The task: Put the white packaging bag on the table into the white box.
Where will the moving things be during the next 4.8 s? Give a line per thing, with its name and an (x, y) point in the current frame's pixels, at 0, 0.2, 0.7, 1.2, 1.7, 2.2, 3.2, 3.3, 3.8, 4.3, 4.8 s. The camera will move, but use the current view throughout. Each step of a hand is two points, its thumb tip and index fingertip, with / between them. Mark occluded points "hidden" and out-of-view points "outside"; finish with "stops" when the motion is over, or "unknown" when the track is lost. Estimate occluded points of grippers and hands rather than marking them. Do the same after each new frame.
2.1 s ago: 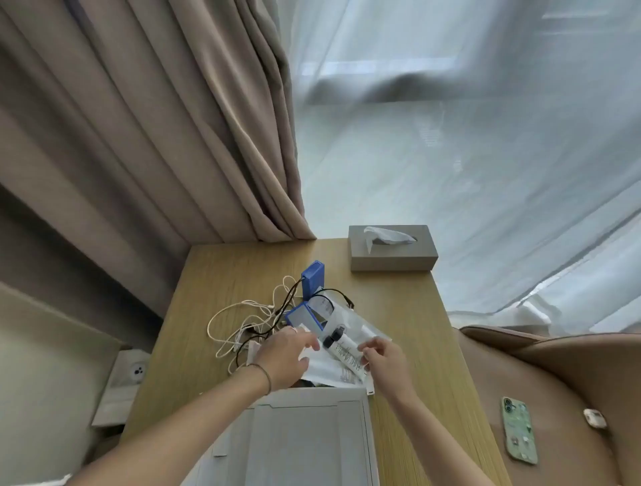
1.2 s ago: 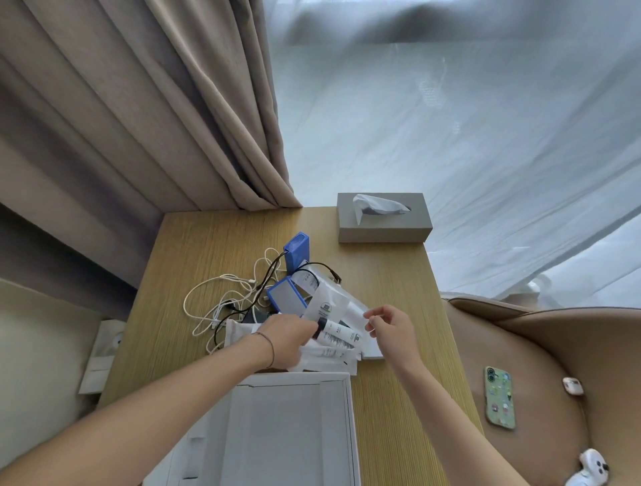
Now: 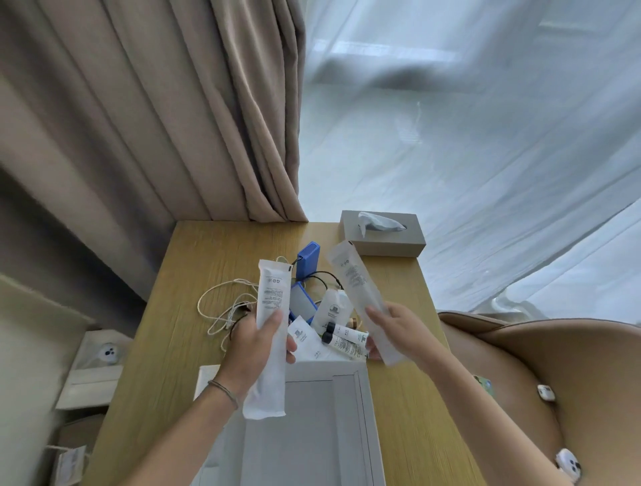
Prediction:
long white sealed packet: (269, 339) (228, 388) outside outside outside outside (319, 459) (319, 452) stops
long translucent white packet: (366, 303) (347, 342) (279, 431) (278, 449) (275, 451) (280, 463) stops
small white sachet: (306, 340) (306, 340) (306, 340) (306, 340) (306, 340) (306, 340) (306, 340) (306, 340) (298, 337) (304, 326) (341, 325)
long flat white packet: (279, 351) (279, 351) (279, 351) (279, 351) (279, 351) (279, 351) (279, 351) (279, 351) (287, 351) (296, 352) (304, 352)
left hand: (281, 313)/(284, 324) (254, 332)/(268, 343) (192, 380)/(206, 384) (176, 392)/(192, 394) (218, 406)/(234, 404) (297, 435)/(305, 431) (320, 416)/(311, 422) (315, 416)/(312, 418) (282, 357)/(287, 359) (278, 341)/(282, 342) (286, 344)/(299, 338)
right hand: (365, 308)/(365, 322) (342, 345)/(343, 358) (282, 437)/(276, 432) (280, 441)/(287, 436) (277, 438)/(296, 449) (336, 408)/(328, 415) (350, 376)/(341, 379) (348, 358)/(337, 361) (303, 346)/(306, 318) (299, 310)/(307, 310) (341, 315)/(346, 302)

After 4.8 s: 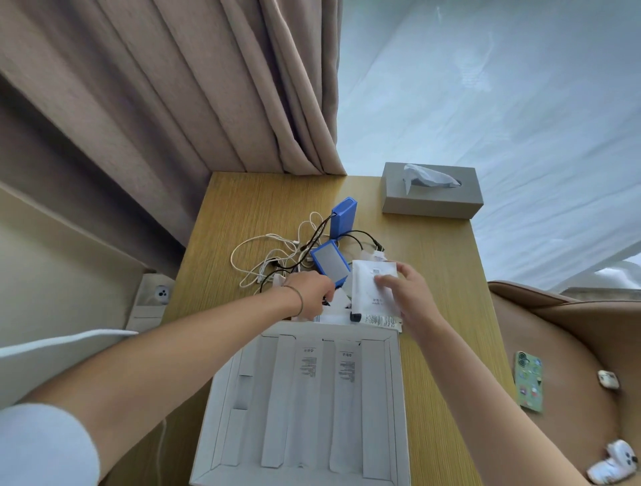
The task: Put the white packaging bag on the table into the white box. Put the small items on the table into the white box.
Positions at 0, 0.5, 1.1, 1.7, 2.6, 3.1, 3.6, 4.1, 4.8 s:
small white sachet: (375, 289) (376, 298) (349, 365) (377, 353) (346, 420) (338, 428) stops
long flat white packet: (334, 313) (338, 311) (309, 274) (317, 378) (321, 402) (324, 376) stops
pinkish packet with striped edge: (292, 294) (292, 294) (292, 294) (292, 294) (292, 294) (292, 294) (292, 294) (304, 296) (299, 279)
left hand: (316, 303)/(329, 298) (326, 313)/(317, 304) (283, 291)/(268, 294) (310, 405)/(315, 393) (315, 408)/(301, 414) (297, 374)/(294, 390) (296, 304)/(301, 303) (302, 300)/(313, 274) (312, 280)/(300, 252)
right hand: (375, 278)/(381, 265) (373, 299)/(370, 285) (345, 354)/(349, 339) (378, 342)/(385, 342) (353, 403)/(347, 390) (356, 401)/(347, 407) (345, 310)/(335, 309) (350, 285)/(340, 282) (348, 302)/(326, 289)

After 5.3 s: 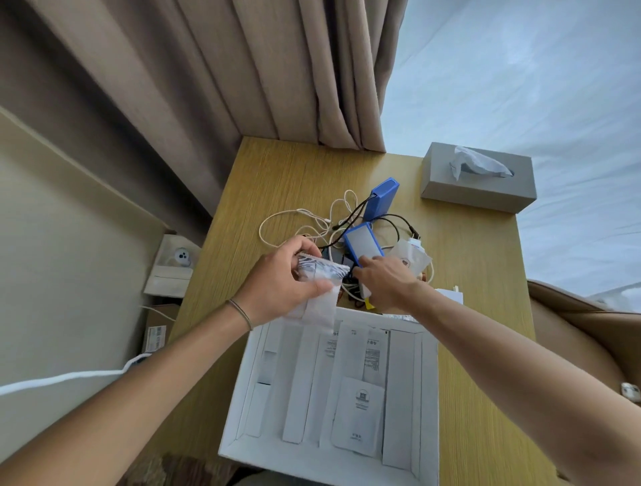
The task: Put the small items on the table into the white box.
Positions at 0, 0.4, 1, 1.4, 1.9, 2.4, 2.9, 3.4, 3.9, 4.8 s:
pinkish packet with striped edge: (317, 293) (308, 356) (333, 412) (326, 417) stops
small white charger plug: (365, 289) (367, 269) (366, 403) (362, 442) (369, 443) stops
white tube with black cap: (409, 305) (409, 305) (409, 305) (409, 305) (409, 305) (409, 305) (402, 297) (455, 287) (476, 315) (377, 379)
white sachet with logo: (409, 258) (409, 258) (409, 258) (409, 258) (409, 258) (409, 258) (409, 258) (409, 258) (412, 281) (355, 285)
left hand: (331, 284)/(321, 259) (319, 355)/(319, 332) (334, 410)/(338, 390) (330, 402)/(332, 376) (345, 366)/(356, 352) (366, 307)/(377, 296) (368, 284)/(376, 275) (399, 265)/(391, 244) (418, 282)/(410, 248) (350, 285)/(340, 282)
right hand: (370, 293)/(359, 275) (362, 273)/(363, 252) (355, 405)/(364, 391) (356, 435)/(367, 418) (360, 369)/(362, 368) (422, 294)/(413, 288) (404, 305)/(401, 290) (445, 270)/(438, 279) (466, 297)/(459, 310) (372, 358)/(371, 346)

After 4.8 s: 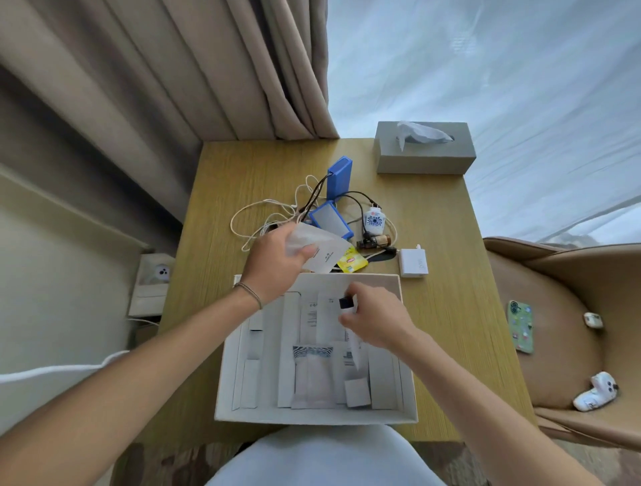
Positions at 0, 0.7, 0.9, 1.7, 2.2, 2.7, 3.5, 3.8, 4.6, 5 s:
white tube with black cap: (354, 331) (355, 344) (354, 346) (359, 337) stops
white sachet with logo: (319, 246) (310, 303) (310, 308) (332, 324) (328, 315) stops
large white charger brick: (413, 263) (413, 263) (413, 263) (413, 263) (413, 263) (408, 257) (411, 256) (416, 258) (347, 337) (347, 349)
yellow sachet: (352, 261) (352, 261) (352, 261) (352, 261) (352, 261) (352, 261) (359, 250) (362, 246) (306, 257) (297, 289)
left hand: (313, 247)/(305, 246) (304, 298)/(295, 303) (308, 305)/(299, 293) (321, 316)/(323, 295) (339, 257)/(350, 247) (345, 243)/(351, 243) (354, 263)/(360, 248) (352, 244)/(354, 243) (298, 264)/(305, 252) (290, 289)/(287, 286)
right hand: (346, 312)/(345, 304) (347, 311)/(352, 313) (356, 314)/(355, 321) (379, 272)/(373, 277) (409, 249)/(414, 238) (400, 257)/(422, 240) (414, 254)/(407, 243) (408, 249)/(402, 238) (331, 324)/(339, 319) (338, 336)/(341, 330)

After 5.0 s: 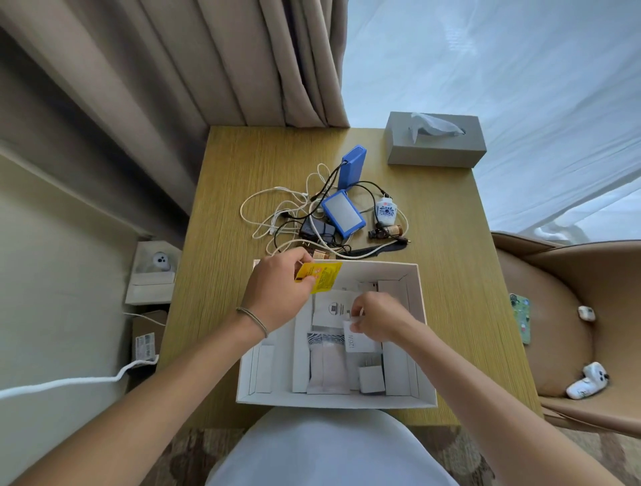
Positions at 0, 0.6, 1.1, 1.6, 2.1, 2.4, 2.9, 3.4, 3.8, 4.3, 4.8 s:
yellow sachet: (319, 276) (331, 295) (342, 302) stops
brown bottle with dark label: (386, 233) (386, 233) (386, 233) (378, 234) (373, 239) (368, 233) (394, 228) (383, 266) (374, 319) (372, 333) (373, 338)
brown bottle with tan label: (319, 253) (319, 253) (319, 253) (319, 253) (318, 252) (319, 256) (318, 263) (304, 223) (312, 228) (320, 289) (319, 305)
left hand: (311, 276)/(309, 273) (331, 291)/(323, 291) (340, 282)/(341, 276) (319, 229)/(324, 227) (303, 234)/(311, 234) (314, 246)/(314, 243) (313, 249)/(310, 251) (309, 231)/(301, 229) (311, 241)/(298, 233) (327, 284)/(327, 266) (332, 305)/(324, 287)
right hand: (353, 324)/(355, 318) (366, 304)/(358, 300) (391, 256)/(379, 256) (385, 232)/(380, 228) (382, 234)/(379, 230) (366, 231)/(368, 223) (390, 222)/(397, 213) (378, 256)/(381, 253) (370, 315)/(373, 307) (372, 321)/(372, 316) (369, 315)/(363, 305)

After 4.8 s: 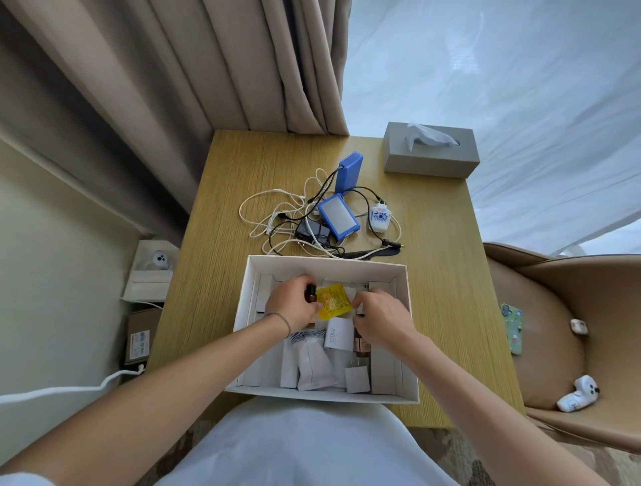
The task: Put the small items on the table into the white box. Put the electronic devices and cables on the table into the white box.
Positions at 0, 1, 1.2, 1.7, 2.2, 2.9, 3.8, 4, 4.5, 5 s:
white plug with blue pattern: (380, 217) (380, 217) (380, 217) (377, 212) (392, 208) (399, 221) (397, 224) (368, 244) (281, 346) (268, 365)
blue device with grey face: (339, 216) (339, 216) (339, 216) (339, 216) (341, 217) (341, 228) (338, 218) (312, 227) (267, 265) (265, 276)
left hand: (322, 303)/(316, 285) (343, 251)/(351, 249) (331, 238)/(340, 234) (331, 230)/(339, 227) (330, 226)/(350, 207) (331, 219)/(351, 210) (340, 231)/(338, 189) (318, 244)/(307, 201) (273, 288)/(254, 242) (267, 302)/(255, 251)
right hand: (358, 314)/(353, 304) (398, 234)/(388, 234) (396, 224)/(388, 217) (375, 211)/(386, 209) (383, 213)/(391, 201) (386, 225)/(395, 211) (393, 213)/(382, 215) (363, 233)/(357, 233) (273, 340)/(288, 334) (274, 315)/(284, 319)

